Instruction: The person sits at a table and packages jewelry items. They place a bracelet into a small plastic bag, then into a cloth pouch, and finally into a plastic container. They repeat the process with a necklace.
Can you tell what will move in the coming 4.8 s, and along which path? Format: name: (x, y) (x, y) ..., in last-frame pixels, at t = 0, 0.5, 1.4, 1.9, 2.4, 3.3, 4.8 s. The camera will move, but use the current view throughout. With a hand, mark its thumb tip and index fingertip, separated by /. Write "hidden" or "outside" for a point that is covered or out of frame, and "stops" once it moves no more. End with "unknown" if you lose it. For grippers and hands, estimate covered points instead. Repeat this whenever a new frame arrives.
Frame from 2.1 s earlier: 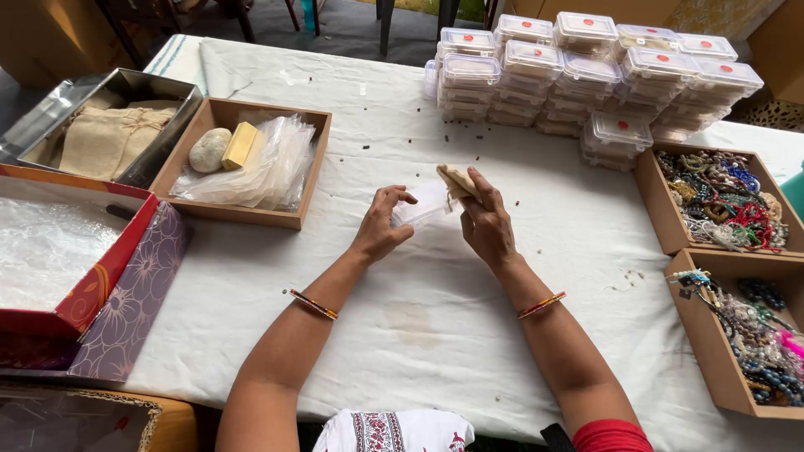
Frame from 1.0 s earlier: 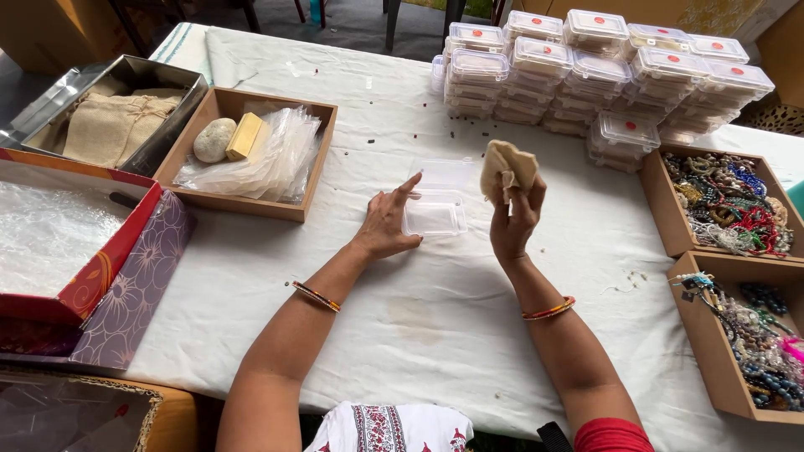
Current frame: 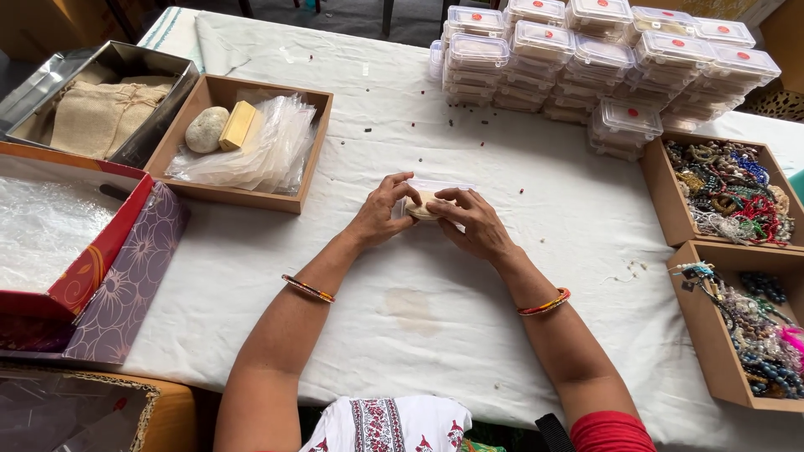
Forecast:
left hand: (413, 223)/(419, 203) (421, 216)/(418, 206) (418, 211)/(417, 199) (417, 232)/(415, 216) (412, 229)/(411, 213) (414, 228)/(412, 211) (419, 213)/(422, 187)
right hand: (440, 221)/(428, 207) (440, 218)/(436, 213) (428, 215)/(435, 209) (442, 229)/(434, 220) (437, 222)/(436, 215) (438, 227)/(432, 215) (443, 220)/(459, 168)

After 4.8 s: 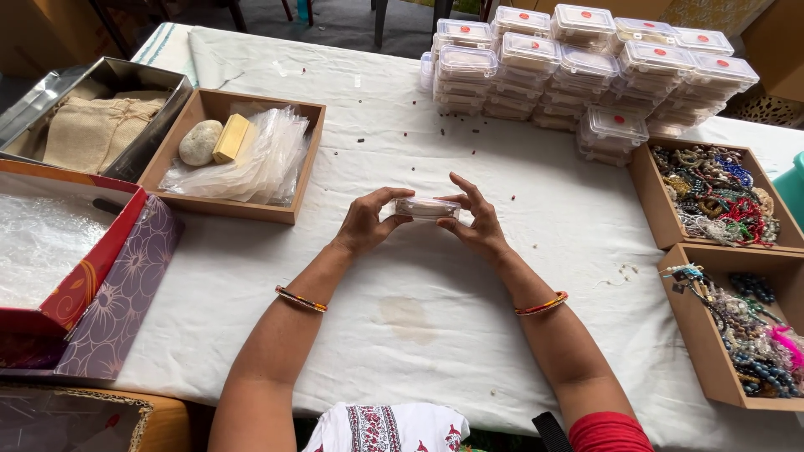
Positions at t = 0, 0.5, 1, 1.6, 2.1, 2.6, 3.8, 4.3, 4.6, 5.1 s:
clear plastic lidded container: (427, 208) (424, 217) (429, 214) (455, 187) (629, 108) (642, 107) stops
black beaded necklace: hidden hidden hidden hidden hidden hidden (803, 254) outside (721, 222) (443, 229)
white bead strand: hidden hidden hidden hidden hidden hidden hidden outside (764, 259) (648, 284)
left hand: (410, 220)/(414, 194) (417, 231)/(416, 206) (418, 228)/(424, 194) (421, 232)/(424, 190) (420, 229)/(415, 204) (419, 231)/(415, 208) (425, 230)/(421, 205) (428, 232)/(424, 207) (428, 233)/(424, 209) (419, 204)/(411, 170)
right hand: (435, 226)/(449, 174) (423, 231)/(427, 208) (425, 228)/(436, 202) (442, 198)/(439, 181) (640, 120)/(641, 112) (687, 149)/(683, 142) outside outside unknown

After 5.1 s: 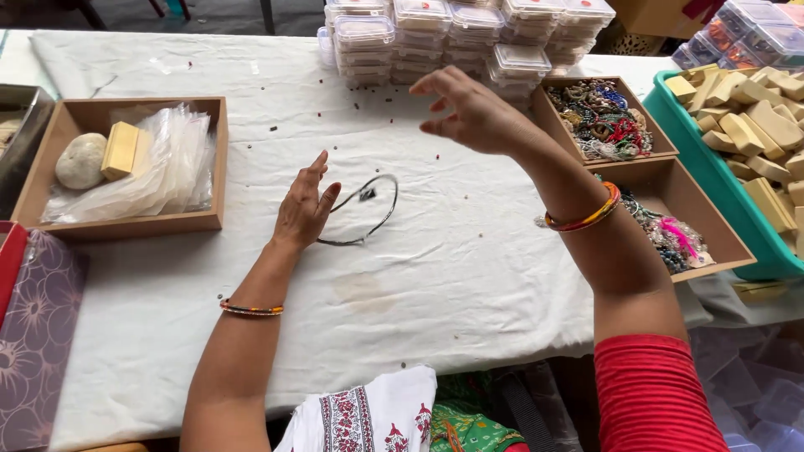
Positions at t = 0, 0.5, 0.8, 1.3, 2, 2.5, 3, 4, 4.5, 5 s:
black beaded necklace: (371, 207) (348, 205) (349, 204) (345, 203) (340, 199) (351, 196) (326, 182) (329, 177) (343, 187) (327, 171)
left hand: (341, 186)/(325, 155) (354, 193)/(349, 166) (348, 197)/(344, 179) (346, 184)/(345, 182) (337, 173)/(340, 172) (347, 181)/(350, 187) (330, 170)/(328, 163) (325, 180)/(327, 167) (341, 191)/(342, 194) (324, 174)/(332, 175)
right hand: (424, 128)/(417, 99) (350, 201)/(341, 176) (355, 175)/(348, 170) (348, 179)/(342, 172) (335, 200)/(344, 194) (351, 173)/(355, 168) (340, 205)/(334, 197) (344, 204)/(344, 192) (350, 180)/(349, 175) (343, 190)/(345, 176)

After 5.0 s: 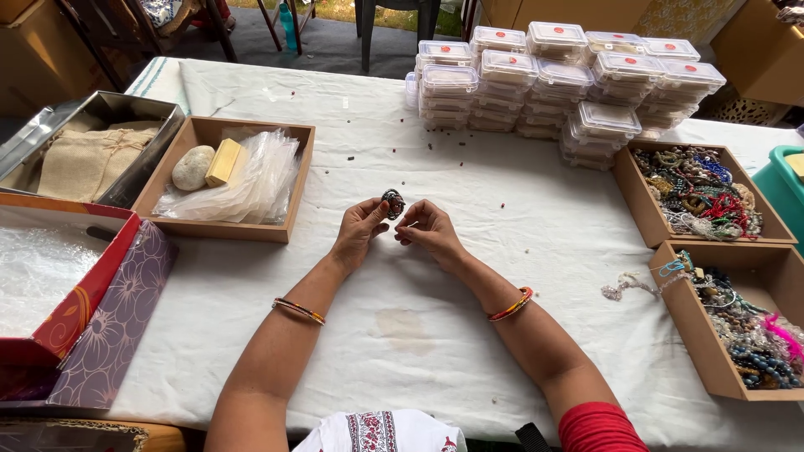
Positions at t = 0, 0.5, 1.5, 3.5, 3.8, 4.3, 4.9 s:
black beaded necklace: (392, 205) (403, 218) (398, 222) (399, 224) (401, 226) (425, 204) (423, 205)
small clear plastic bag: hidden hidden hidden (29, 300) (51, 220) (379, 197) (399, 223)
left hand: (389, 207)/(396, 209) (396, 222)/(408, 223) (397, 214)/(394, 210) (54, 310)/(12, 260) (6, 254)/(14, 234) (352, 198)/(372, 185) (412, 234)/(404, 226)
right hand: (404, 224)/(408, 211) (402, 229)/(394, 210) (404, 220)/(402, 208) (399, 218)/(395, 207) (401, 220)/(397, 209) (426, 198)/(426, 186) (429, 198)/(428, 188)

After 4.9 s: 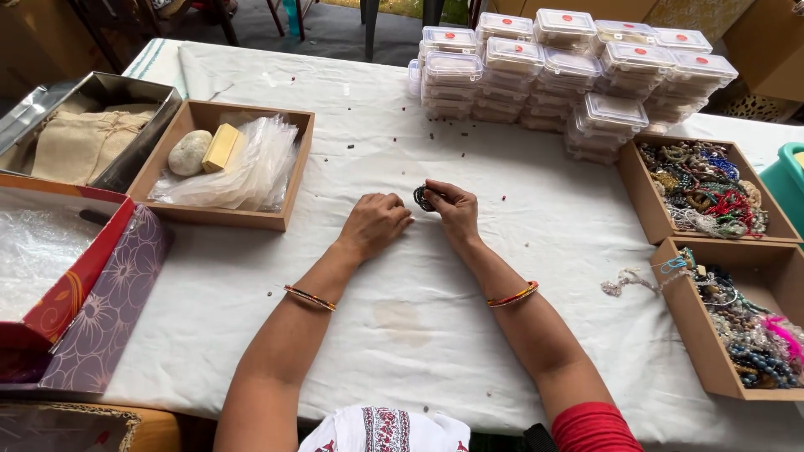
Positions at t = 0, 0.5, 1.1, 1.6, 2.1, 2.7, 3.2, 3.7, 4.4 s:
black beaded necklace: (425, 198) (429, 198) (416, 209) (404, 219) (409, 223) hidden hidden hidden (416, 217)
small clear plastic bag: (400, 216) (403, 220) (396, 191) (376, 199) (371, 204) (368, 201) (367, 207) (372, 202) (408, 207)
left hand: (412, 227)/(405, 219) (403, 221)/(403, 215) (398, 212)/(404, 205) (396, 205)/(396, 194) (410, 214)/(409, 201) (408, 217)/(415, 197) (400, 205)/(410, 188) (410, 228)/(416, 207) (408, 209)/(404, 201)
right hand: (430, 191)/(429, 181) (432, 192)/(432, 182) (400, 218)/(390, 212) (403, 220)/(398, 212) (407, 216)/(410, 208) (409, 218)/(414, 213) (396, 226)/(397, 210) (416, 217)/(415, 204) (415, 205)/(419, 201)

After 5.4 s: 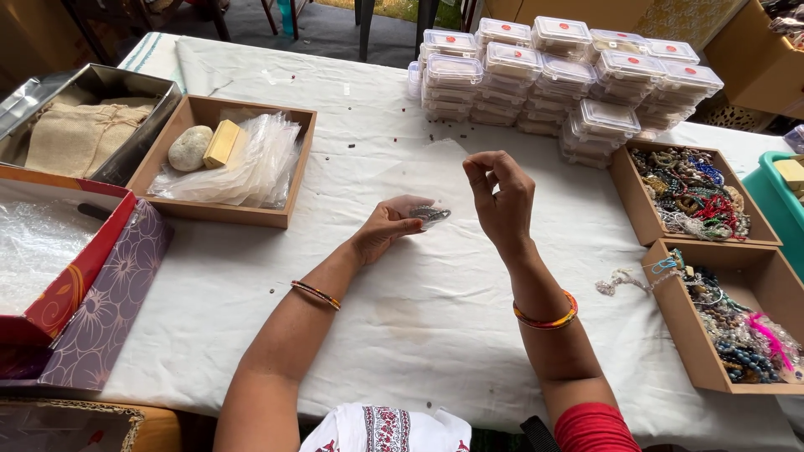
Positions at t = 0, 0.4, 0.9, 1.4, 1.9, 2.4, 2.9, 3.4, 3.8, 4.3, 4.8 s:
black beaded necklace: (428, 215) (418, 213) (411, 212) (401, 214) (399, 210) (404, 210) (396, 196) (417, 197) (418, 202) (420, 211) (420, 201)
small clear plastic bag: (430, 182) (439, 173) (431, 181) (427, 188) (429, 193) (435, 205) (435, 181) (449, 181) (445, 186) (447, 194) (443, 175)
left hand: (424, 223)/(431, 203) (416, 201)/(421, 194) (416, 203)/(409, 190) (402, 203)/(399, 190) (401, 208)/(399, 190) (398, 200)/(405, 194) (384, 192)/(391, 188) (415, 202)/(412, 197) (405, 196)/(401, 196) (406, 205)/(408, 206) (413, 212)/(406, 206)
right hand: (465, 162)/(470, 165) (449, 176)/(460, 169) (446, 179)/(456, 167) (444, 193)/(446, 188) (442, 200)/(439, 193) (453, 191)/(446, 190) (452, 198)/(456, 159) (443, 193)/(447, 188) (446, 187)/(446, 188) (454, 186)/(449, 181) (467, 174)/(439, 177)

